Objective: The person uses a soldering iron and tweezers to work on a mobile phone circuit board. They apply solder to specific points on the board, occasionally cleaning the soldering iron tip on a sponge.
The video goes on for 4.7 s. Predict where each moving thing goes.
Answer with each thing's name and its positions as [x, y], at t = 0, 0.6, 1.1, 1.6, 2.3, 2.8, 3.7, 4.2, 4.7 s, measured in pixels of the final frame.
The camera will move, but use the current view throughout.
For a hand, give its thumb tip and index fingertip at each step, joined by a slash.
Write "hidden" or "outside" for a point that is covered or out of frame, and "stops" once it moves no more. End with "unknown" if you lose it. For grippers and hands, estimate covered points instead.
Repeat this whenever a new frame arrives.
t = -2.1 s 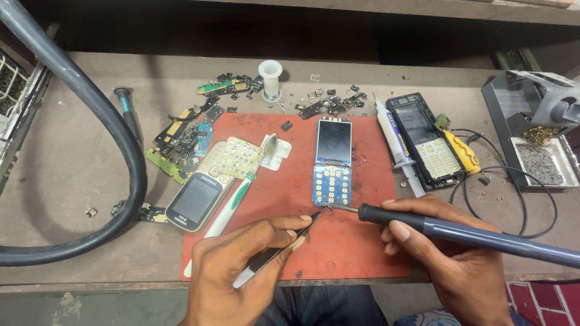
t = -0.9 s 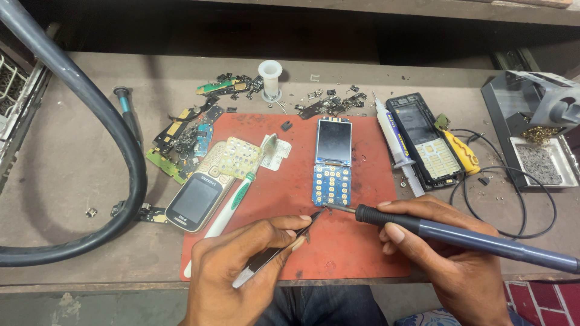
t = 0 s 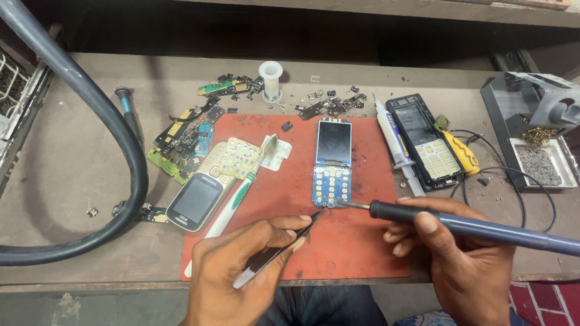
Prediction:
blue soldering iron with black grip: [451, 223] [469, 220] [485, 218] [472, 216] [467, 224] stops
metal tweezers: [275, 251] [272, 246] [267, 240] [265, 234] [291, 255] [276, 239] [293, 238] [302, 234] [304, 235]
left hand: [292, 248]/[287, 238] [292, 241]/[279, 237] [290, 235]/[271, 229] [294, 228]/[285, 214] [304, 245]/[289, 253] [297, 230]/[286, 222] [306, 235]/[297, 197] [323, 244]/[309, 202] [327, 244]/[313, 204]
right hand: [420, 214]/[409, 202] [450, 208]/[426, 206] [481, 193]/[452, 214] [471, 197]/[423, 192] [440, 221]/[437, 212] [437, 220]/[433, 209] [435, 218]/[431, 208] [435, 221]/[432, 210] [436, 222]/[435, 212]

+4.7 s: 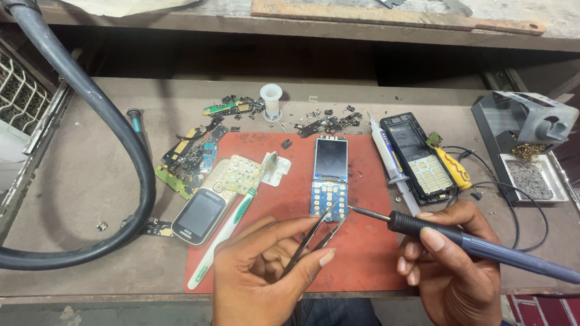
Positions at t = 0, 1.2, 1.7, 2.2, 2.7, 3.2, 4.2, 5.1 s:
left hand: [327, 257]/[313, 218] [325, 253]/[316, 219] [324, 252]/[314, 220] [322, 253]/[313, 220] [324, 252]/[314, 224] [313, 250]/[318, 239] [322, 255]/[313, 219] [322, 257]/[315, 223]
right hand: [434, 236]/[433, 225] [435, 237]/[431, 223] [436, 236]/[433, 222] [438, 235]/[433, 222] [442, 234]/[434, 221] [442, 235]/[434, 219] [447, 237]/[435, 221] [448, 239]/[438, 224]

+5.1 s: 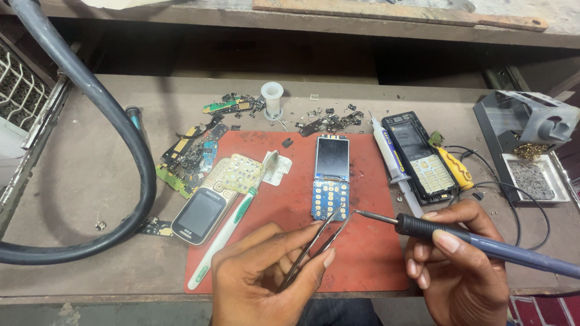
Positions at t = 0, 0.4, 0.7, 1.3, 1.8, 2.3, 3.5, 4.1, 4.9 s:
blue soldering iron with black grip: [470, 241] [471, 242] [471, 241] [468, 239] [459, 244] [446, 256] [441, 253] stops
metal tweezers: [310, 251] [311, 249] [311, 248] [297, 244] [287, 236] [284, 231] [280, 230] stops
left hand: [323, 256]/[315, 223] [323, 258]/[317, 224] [324, 259]/[317, 224] [308, 247]/[304, 216] [300, 237]/[298, 201] [294, 235]/[286, 207] [288, 231]/[281, 210] stops
right hand: [449, 238]/[439, 223] [450, 238]/[438, 223] [451, 238]/[439, 224] [444, 237]/[434, 219] [433, 243]/[421, 226] [415, 252]/[402, 232] [405, 252]/[403, 230] [405, 254]/[400, 232] [403, 254]/[403, 229]

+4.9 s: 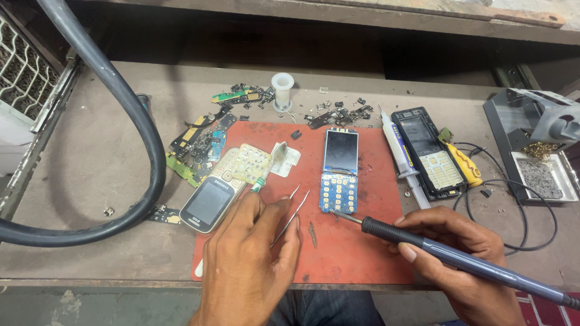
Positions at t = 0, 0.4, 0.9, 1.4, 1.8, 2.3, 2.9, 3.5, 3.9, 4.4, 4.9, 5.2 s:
metal tweezers: [285, 224] [285, 223] [285, 223] [285, 224] [284, 224] [284, 223] [286, 222] [288, 212] hidden hidden hidden [309, 205]
left hand: [294, 222]/[287, 202] [293, 223]/[286, 203] [293, 224]/[285, 206] [294, 223]/[286, 205] [294, 223]/[286, 206] [294, 224]/[284, 205] [294, 224]/[284, 205] [307, 229]/[298, 206] [319, 230]/[314, 186] [315, 223]/[328, 185] [315, 221]/[326, 190] [318, 209]/[331, 175]
right hand: [406, 250]/[407, 225] [408, 254]/[410, 229] [407, 253]/[405, 229] [408, 251]/[406, 227] [406, 254]/[404, 229] [409, 255]/[407, 231] [409, 254]/[407, 230] [417, 260]/[414, 234] [420, 260]/[416, 234] [422, 253]/[415, 225] [427, 254]/[418, 226] [430, 250]/[417, 222]

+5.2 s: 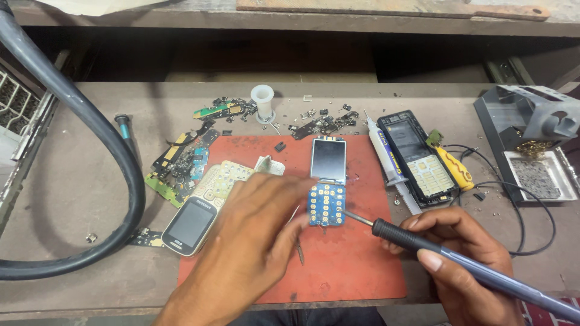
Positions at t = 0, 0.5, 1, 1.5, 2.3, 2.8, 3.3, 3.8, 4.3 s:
blue soldering iron with black grip: [452, 257] [457, 255] [456, 253] [462, 254] [451, 272] [447, 274] stops
blue phone circuit board with screen: [327, 182] [327, 181] [328, 180] [327, 183] [307, 175] [309, 177] stops
left hand: [307, 222]/[318, 187] [332, 181]/[307, 149] [328, 181]/[313, 151] [327, 182]/[318, 133] [311, 177]/[269, 127] [317, 182]/[271, 135] [319, 185]/[275, 138] stops
right hand: [428, 256]/[414, 227] [439, 247]/[416, 219] [433, 249]/[415, 221] [441, 246]/[418, 217] [426, 275]/[414, 247] [423, 278]/[412, 250] [422, 278]/[411, 250] stops

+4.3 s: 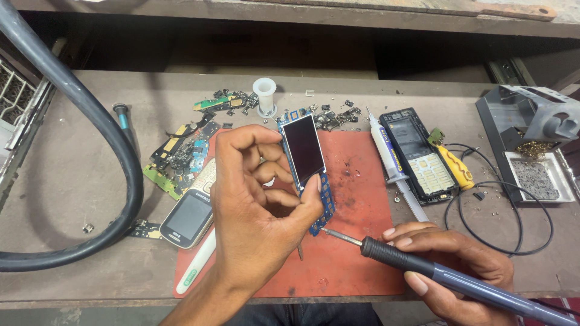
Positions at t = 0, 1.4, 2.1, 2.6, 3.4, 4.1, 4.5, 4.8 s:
blue soldering iron with black grip: [440, 273] [435, 276] [456, 240] [436, 222] [417, 226] [415, 232] [424, 227] [421, 233]
blue phone circuit board with screen: [309, 176] [307, 177] [322, 173] [335, 174] [330, 171] [334, 174] stops
left hand: [318, 182]/[276, 135] [317, 182]/[277, 137] [322, 178]/[319, 157] [329, 189]/[327, 151] [331, 190]/[318, 151] [338, 190]/[323, 151] stops
right hand: [414, 277]/[405, 247] [407, 279]/[403, 253] [452, 232]/[425, 213] [374, 230]/[405, 193] [360, 234]/[395, 213] [357, 230]/[393, 222] [359, 235]/[406, 220] [360, 233]/[403, 223]

